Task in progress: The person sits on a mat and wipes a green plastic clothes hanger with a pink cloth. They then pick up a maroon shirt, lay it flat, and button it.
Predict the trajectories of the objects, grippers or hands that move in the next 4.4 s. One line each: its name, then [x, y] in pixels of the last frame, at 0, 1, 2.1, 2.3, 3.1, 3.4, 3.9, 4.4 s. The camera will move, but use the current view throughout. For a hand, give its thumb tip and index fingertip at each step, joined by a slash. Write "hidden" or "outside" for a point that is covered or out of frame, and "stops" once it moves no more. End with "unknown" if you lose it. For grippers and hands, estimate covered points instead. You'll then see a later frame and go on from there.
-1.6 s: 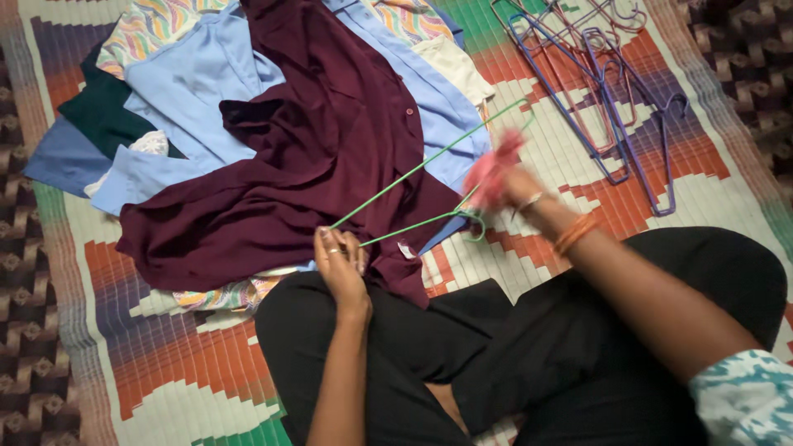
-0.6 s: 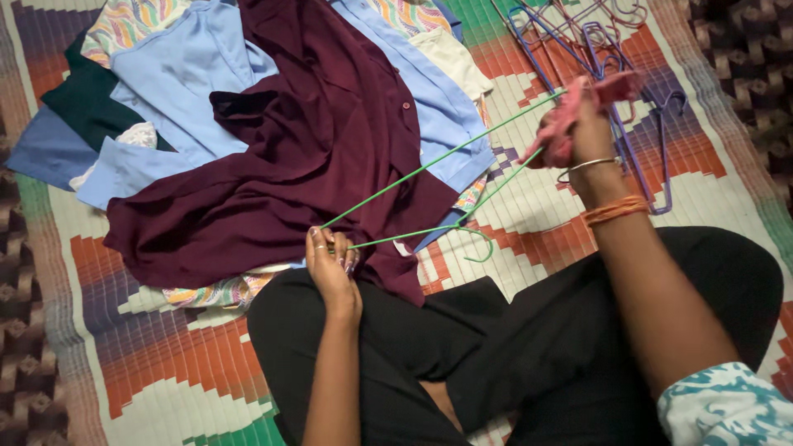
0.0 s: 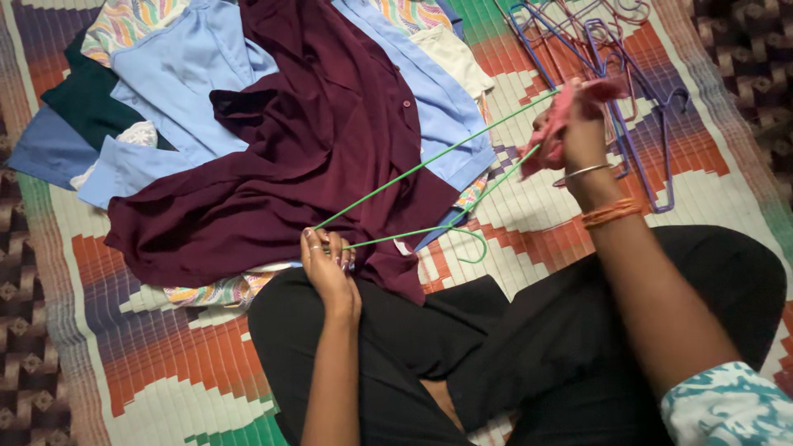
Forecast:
green clothes hanger: [442, 195] [448, 196] [440, 211] [454, 192] [394, 237] [408, 229] [401, 232] [398, 221]
pink cloth: [561, 120] [601, 109] [552, 156] [571, 145] [415, 200] [438, 161] [433, 215] [439, 195]
left hand: [306, 228]/[325, 239] [355, 221]/[367, 230] [308, 229]/[332, 240] [333, 218]/[348, 223] [378, 207]/[428, 208] [384, 210]/[430, 202] [393, 214]/[419, 190] [384, 214]/[425, 193]
right hand: [573, 87]/[558, 105] [621, 102]/[575, 101] [568, 131]/[557, 153] [585, 131]/[572, 148] [409, 187]/[415, 193] [448, 161]/[454, 164] [433, 220]/[436, 210] [454, 184]/[450, 193]

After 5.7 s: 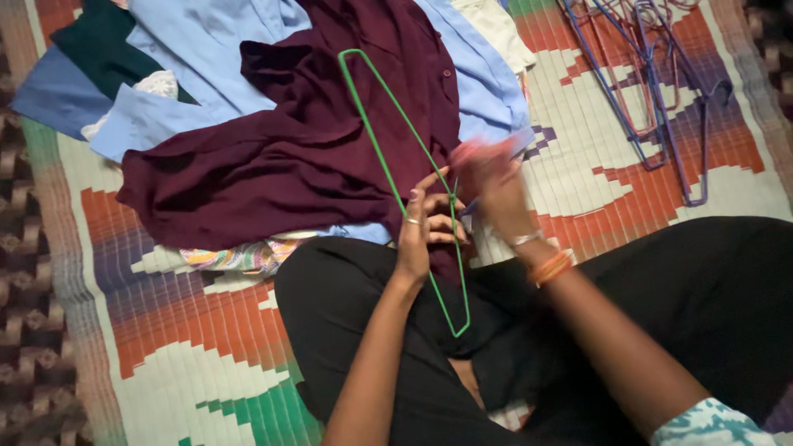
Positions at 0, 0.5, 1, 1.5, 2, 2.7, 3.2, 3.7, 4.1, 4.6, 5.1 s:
green clothes hanger: [421, 195] [421, 196] [417, 209] [433, 212] [426, 209] [412, 205] [424, 205] [429, 200] [425, 194] stops
pink cloth: [481, 165] [507, 186] [473, 186] [542, 157] [464, 168] [447, 183] [533, 151] [488, 181] [485, 179] [511, 160] [505, 179]
left hand: [409, 193]/[441, 173] [406, 193]/[439, 170] [390, 199]/[435, 171] [399, 199]/[458, 177] [394, 201]/[445, 181] [375, 194]/[431, 164] [394, 199]/[447, 173] [402, 198]/[452, 175] [402, 197]/[450, 172] [405, 200]/[447, 171] [395, 201]/[442, 169]
right hand: [499, 154]/[479, 156] [533, 139]/[500, 156] [477, 167]/[464, 169] [566, 124]/[538, 147] [462, 165]/[462, 166] [478, 169]/[472, 157] [547, 124]/[531, 126] [507, 153]/[484, 157] [470, 178]/[480, 170] [497, 152]/[488, 153] [524, 147]/[500, 146]

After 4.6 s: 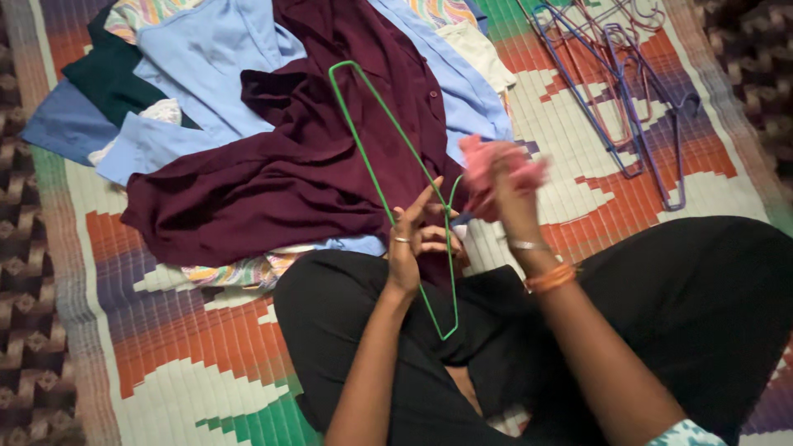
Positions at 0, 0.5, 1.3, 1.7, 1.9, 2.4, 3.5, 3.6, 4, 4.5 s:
pink cloth: [496, 173] [494, 192] [454, 193] [500, 172] [447, 200] [520, 181] [480, 192] [496, 179] [472, 202] [485, 216]
right hand: [482, 166]/[475, 168] [510, 162]/[488, 162] [454, 207]/[454, 180] [493, 154]/[485, 154] [446, 205]/[454, 180] [508, 171]/[497, 167] [485, 164]/[483, 162] [496, 164]/[492, 163] [464, 176]/[465, 172] [477, 194]/[475, 186]

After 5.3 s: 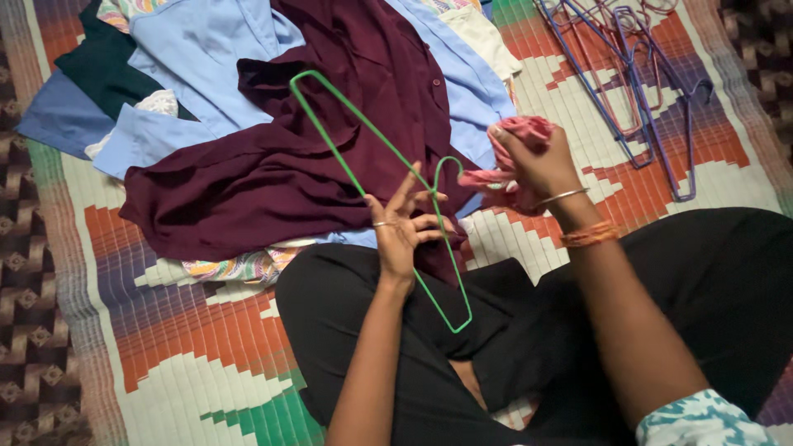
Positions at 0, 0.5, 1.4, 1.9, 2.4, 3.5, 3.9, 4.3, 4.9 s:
green clothes hanger: [401, 201] [410, 204] [424, 199] [415, 198] [423, 194] [427, 198] [418, 199] [428, 205] [417, 204]
pink cloth: [511, 157] [440, 190] [461, 174] [449, 190] [483, 153] [474, 192] [452, 172] [466, 192] [464, 173]
left hand: [363, 200]/[417, 166] [374, 200]/[429, 177] [401, 200]/[444, 184] [396, 202]/[438, 183] [397, 198]/[441, 178] [410, 202]/[443, 183] [399, 201]/[437, 183] [406, 200]/[444, 188] [408, 203]/[434, 183]
right hand: [504, 129]/[506, 127] [432, 179]/[439, 178] [467, 157]/[466, 163] [447, 182]/[452, 182] [505, 159]/[481, 162] [472, 152]/[465, 168] [455, 172]/[458, 177] [472, 146]/[475, 153] [459, 151]/[460, 176]

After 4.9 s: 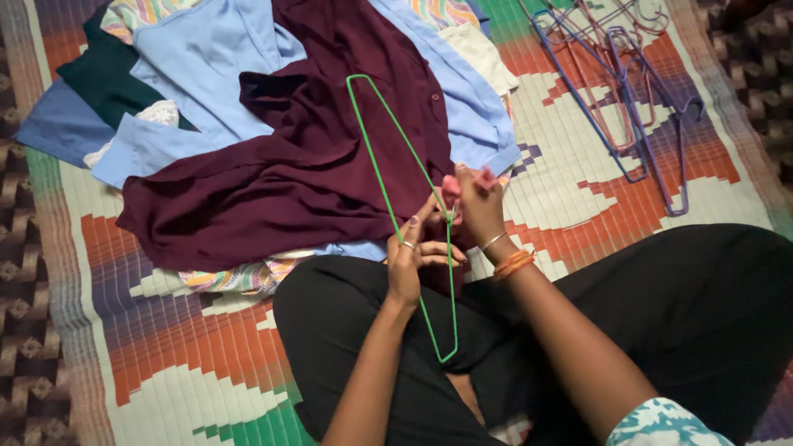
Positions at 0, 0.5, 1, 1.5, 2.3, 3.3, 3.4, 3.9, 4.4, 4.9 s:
green clothes hanger: [419, 219] [414, 214] [427, 210] [422, 212] [388, 219] [392, 182] [411, 139] [457, 179] [469, 155] [468, 156]
pink cloth: [465, 188] [464, 192] [482, 206] [502, 210] [426, 214] [516, 221] [554, 176] [461, 83] [597, 36] [521, 44]
left hand: [409, 219]/[436, 198] [410, 215]/[433, 194] [425, 217]/[445, 197] [424, 219]/[444, 199] [390, 213]/[408, 187] [380, 221]/[377, 187] [405, 223]/[418, 199] [448, 167]/[447, 165] [451, 165]/[455, 179] [465, 164]/[473, 178]
right hand: [460, 166]/[461, 191] [474, 167]/[466, 185] [487, 164]/[478, 176] [519, 173]/[501, 186] [423, 213]/[428, 198] [529, 194]/[513, 188] [555, 154]/[547, 133] [449, 96]/[452, 68] [546, 46]/[547, 22] outside/[546, 9]

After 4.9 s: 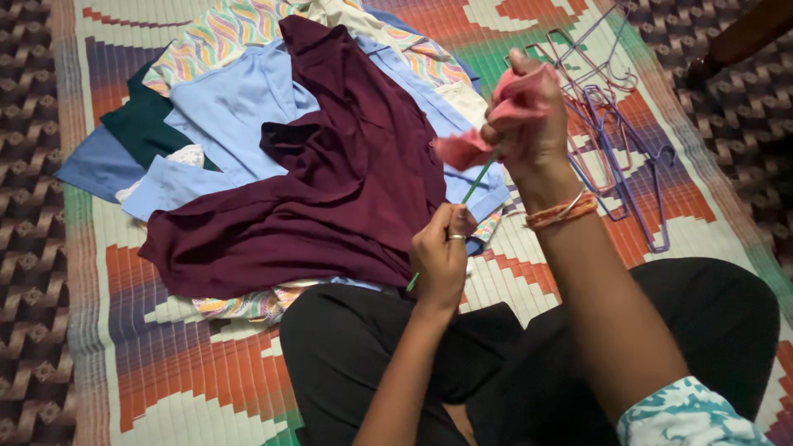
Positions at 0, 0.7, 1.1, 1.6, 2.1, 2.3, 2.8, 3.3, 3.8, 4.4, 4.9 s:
green clothes hanger: [465, 201] [464, 190] [462, 195] [461, 203] [468, 213] [459, 207] [352, 209] [337, 231] [338, 238] [348, 249] [339, 234]
pink cloth: [506, 114] [547, 112] [497, 137] [507, 150] [500, 141] [492, 137] [371, 207] [357, 217] [385, 252] [401, 234] [351, 195]
left hand: [462, 206]/[469, 219] [455, 191]/[456, 200] [451, 206]/[457, 216] [455, 208]/[458, 220] [461, 217]/[464, 227] [446, 217]/[455, 226] [321, 209]/[342, 207] [316, 234]/[332, 225] [303, 240]/[314, 231] [298, 261]/[309, 254] [292, 268]/[305, 261]
right hand: [527, 52]/[524, 89] [543, 94]/[532, 101] [511, 66]/[510, 110] [554, 97]/[520, 123] [528, 83]/[494, 140] [532, 69]/[503, 120] [371, 201]/[377, 199] [348, 223]/[365, 220] [378, 241]/[393, 241] [390, 237]/[403, 234] [325, 231]/[327, 221]

